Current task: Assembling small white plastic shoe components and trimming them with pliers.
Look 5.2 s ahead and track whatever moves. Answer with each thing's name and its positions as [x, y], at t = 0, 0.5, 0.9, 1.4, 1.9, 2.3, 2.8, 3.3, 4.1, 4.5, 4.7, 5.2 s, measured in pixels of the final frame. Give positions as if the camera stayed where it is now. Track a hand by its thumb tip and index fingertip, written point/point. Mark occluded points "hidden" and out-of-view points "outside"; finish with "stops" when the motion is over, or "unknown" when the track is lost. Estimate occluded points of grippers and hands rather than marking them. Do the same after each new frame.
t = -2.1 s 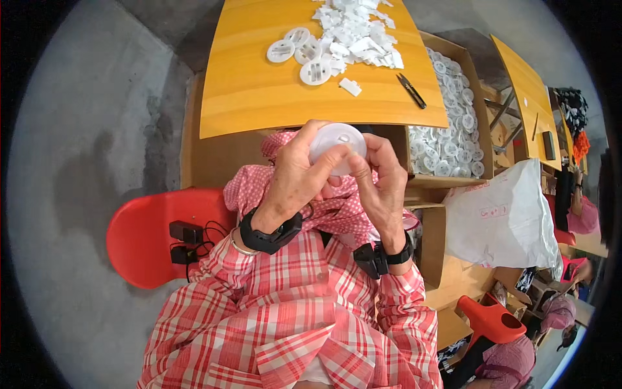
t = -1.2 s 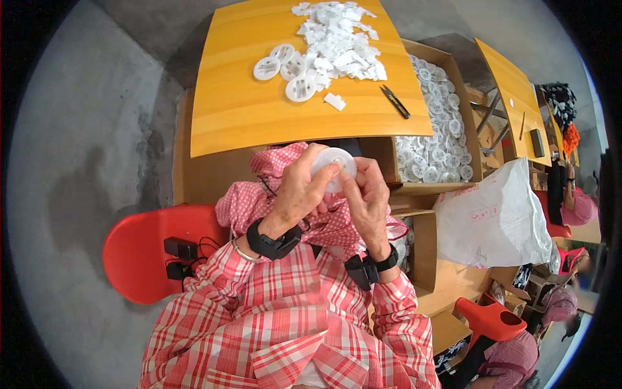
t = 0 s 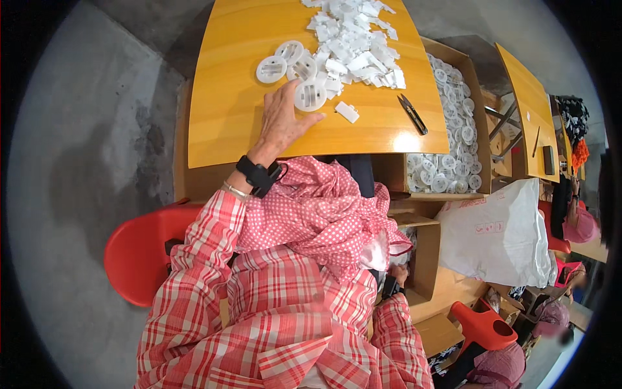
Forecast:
round white plastic disc: [310, 95] [311, 96] [303, 99] [304, 101] [308, 99] [311, 104] [318, 109] [337, 131] [318, 165] [314, 191] [317, 194] [319, 199]
small white rectangular plastic cover: [347, 112] [347, 112] [349, 112] [350, 117] [356, 111] [357, 110] [355, 112] [347, 131] [326, 169] [320, 194] [317, 199] [317, 204]
left hand: [320, 118]/[296, 83] [321, 114]/[302, 82] [315, 117]/[294, 84] [313, 116]/[297, 87] [312, 114]/[301, 90] [315, 113]/[306, 94] [320, 109]/[316, 98] [330, 128]/[334, 113] [290, 133]/[321, 124] [278, 155]/[313, 136] [278, 159]/[314, 136] [283, 162]/[317, 138]
right hand: [393, 261]/[391, 265] [418, 240]/[418, 243] [363, 119]/[367, 108] [359, 116]/[364, 116] [367, 110]/[369, 108] [368, 109]/[367, 107] [365, 111]/[362, 110] [355, 124]/[350, 123] [350, 151]/[355, 141] [347, 169]/[356, 165] [344, 173]/[354, 171] [343, 175]/[353, 173]

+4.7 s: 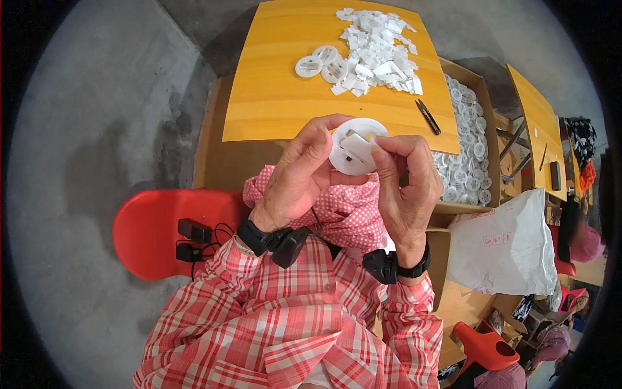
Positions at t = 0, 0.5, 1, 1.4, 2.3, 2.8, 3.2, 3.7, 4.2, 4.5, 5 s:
round white plastic disc: [358, 146] [360, 148] [361, 146] [356, 155] [358, 170] [363, 173] [359, 172] [357, 178] [357, 184] [357, 184] [352, 173]
small white rectangular plastic cover: [359, 148] [358, 150] [358, 146] [356, 156] [355, 170] [360, 175] [355, 169] [354, 175] [353, 182] [353, 183] [354, 168]
left hand: [317, 127]/[347, 119] [322, 130]/[350, 120] [320, 128]/[351, 118] [334, 141]/[353, 128] [354, 180]/[358, 149] [361, 183]/[370, 152] [361, 172]/[363, 145] [367, 177]/[366, 153] [366, 186]/[369, 165] [367, 190]/[370, 167] [358, 162]/[359, 153]
right hand: [373, 153]/[383, 149] [373, 154]/[383, 150] [375, 152]/[383, 146] [374, 164]/[376, 155] [372, 178]/[380, 165] [374, 177]/[386, 169] [388, 175]/[388, 169] [371, 191]/[384, 181] [364, 198]/[380, 187] [363, 196]/[380, 183] [361, 188]/[376, 169]

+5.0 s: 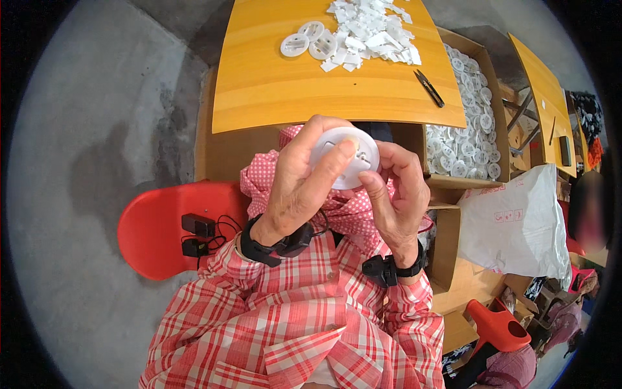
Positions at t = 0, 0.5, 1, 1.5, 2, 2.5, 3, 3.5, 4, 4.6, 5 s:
round white plastic disc: [345, 158] [354, 149] [332, 128] [338, 135] [342, 144] [346, 159] [347, 160] [348, 161] [348, 163] [354, 150] [353, 153]
small white rectangular plastic cover: [346, 153] [356, 142] [332, 125] [337, 131] [340, 138] [346, 148] [347, 149] [349, 150] [348, 150] [355, 149] [347, 152]
black thread snips: [430, 88] [430, 88] [431, 91] [441, 98] [412, 159] [401, 179] [398, 179] [395, 179] [391, 180] [395, 188] [387, 186]
left hand: [350, 146]/[351, 135] [338, 120]/[365, 127] [334, 117]/[340, 115] [347, 117]/[346, 112] [354, 128]/[352, 118] [360, 149]/[357, 142] unknown
right hand: [357, 173]/[373, 151] [372, 156]/[378, 136] [427, 99]/[432, 90] [445, 103]/[448, 108] [405, 168]/[408, 161] [417, 188]/[406, 168] [414, 192]/[406, 170] [412, 194]/[405, 171] [405, 194]/[397, 173] [385, 194]/[385, 192] [391, 185]/[380, 196]

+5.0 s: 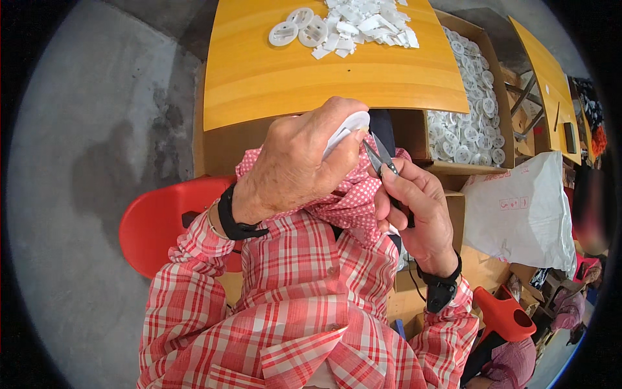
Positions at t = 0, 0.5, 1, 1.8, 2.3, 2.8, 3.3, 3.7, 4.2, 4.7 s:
round white plastic disc: [347, 132] [333, 149] [338, 158] [335, 164] [335, 168] [336, 169] [336, 169] [336, 170] [331, 168] [328, 165]
small white rectangular plastic cover: [341, 133] [332, 138] [337, 146] [337, 151] [338, 155] [339, 156] [340, 156] [340, 157] [336, 158] [333, 154]
black thread snips: [388, 169] [393, 176] [388, 176] [386, 183] [382, 186] [381, 189] [382, 188] [381, 189] [370, 190] [361, 189]
left hand: [357, 138]/[361, 113] [348, 140]/[350, 135] [358, 153]/[358, 143] [353, 165]/[352, 159] [349, 170]/[352, 163] [346, 172]/[351, 163] [345, 171]/[351, 164] [344, 172]/[351, 164] [345, 170]/[347, 161] [342, 166]/[344, 154]
right hand: [391, 168]/[380, 180] [409, 186]/[400, 167] [406, 184]/[396, 165] [407, 187]/[393, 174] [406, 189]/[391, 179] [403, 188]/[388, 181] [407, 188]/[392, 180] [404, 191]/[390, 180] [393, 203]/[378, 182] [377, 203]/[365, 185]

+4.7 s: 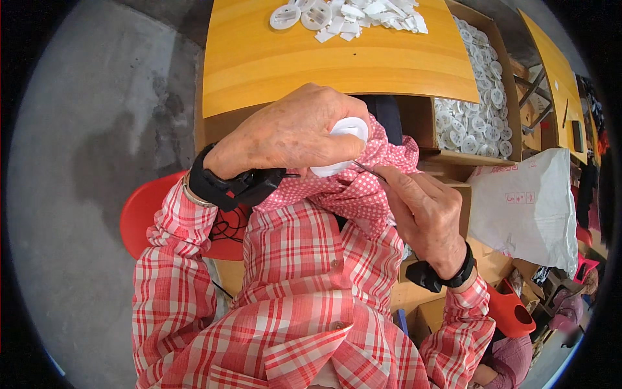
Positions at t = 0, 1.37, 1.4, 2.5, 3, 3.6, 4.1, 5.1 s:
round white plastic disc: [341, 146] [341, 152] [341, 152] [342, 150] [344, 149] [346, 147] [339, 146] [323, 177]
small white rectangular plastic cover: [347, 134] [345, 138] [344, 138] [347, 135] [349, 134] [351, 131] [340, 143] [326, 183]
black thread snips: [377, 174] [386, 178] [386, 178] [389, 176] [392, 176] [393, 175] [395, 192] [385, 196]
left hand: [358, 147]/[359, 135] [359, 154]/[357, 147] [359, 154]/[357, 148] [363, 153]/[361, 147] [363, 152]/[362, 145] [365, 149]/[362, 142] [365, 150]/[363, 142] [342, 183]/[356, 172]
right hand: [393, 191]/[382, 170] [407, 184]/[392, 164] [407, 184]/[393, 164] [409, 185]/[394, 162] [413, 187]/[396, 160] [412, 186]/[396, 160] [421, 200]/[405, 179] [409, 202]/[405, 197]

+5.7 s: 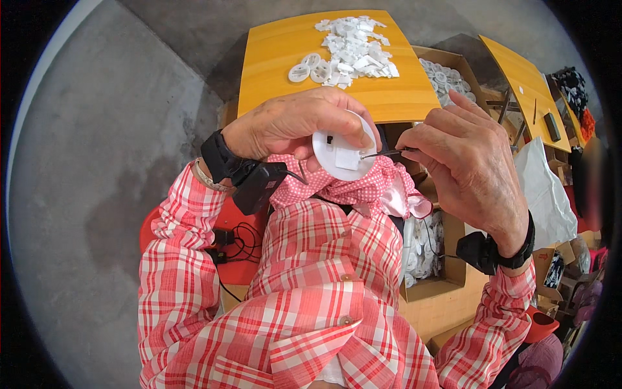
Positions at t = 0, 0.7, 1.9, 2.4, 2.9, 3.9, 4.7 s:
black thread snips: [395, 152] [390, 159] [386, 165] [382, 167] [389, 176] [389, 162] [388, 161]
left hand: [368, 136]/[373, 147] [364, 148]/[372, 152] [363, 148]/[366, 159] [356, 151]/[364, 155] [357, 143]/[361, 142] [362, 136]/[364, 139] [364, 145]/[361, 156]
right hand: [421, 155]/[415, 145] [419, 161]/[410, 151] [415, 167]/[406, 156] [410, 178]/[397, 163] [391, 183]/[388, 181] [410, 172]/[405, 159] [416, 166]/[395, 149]

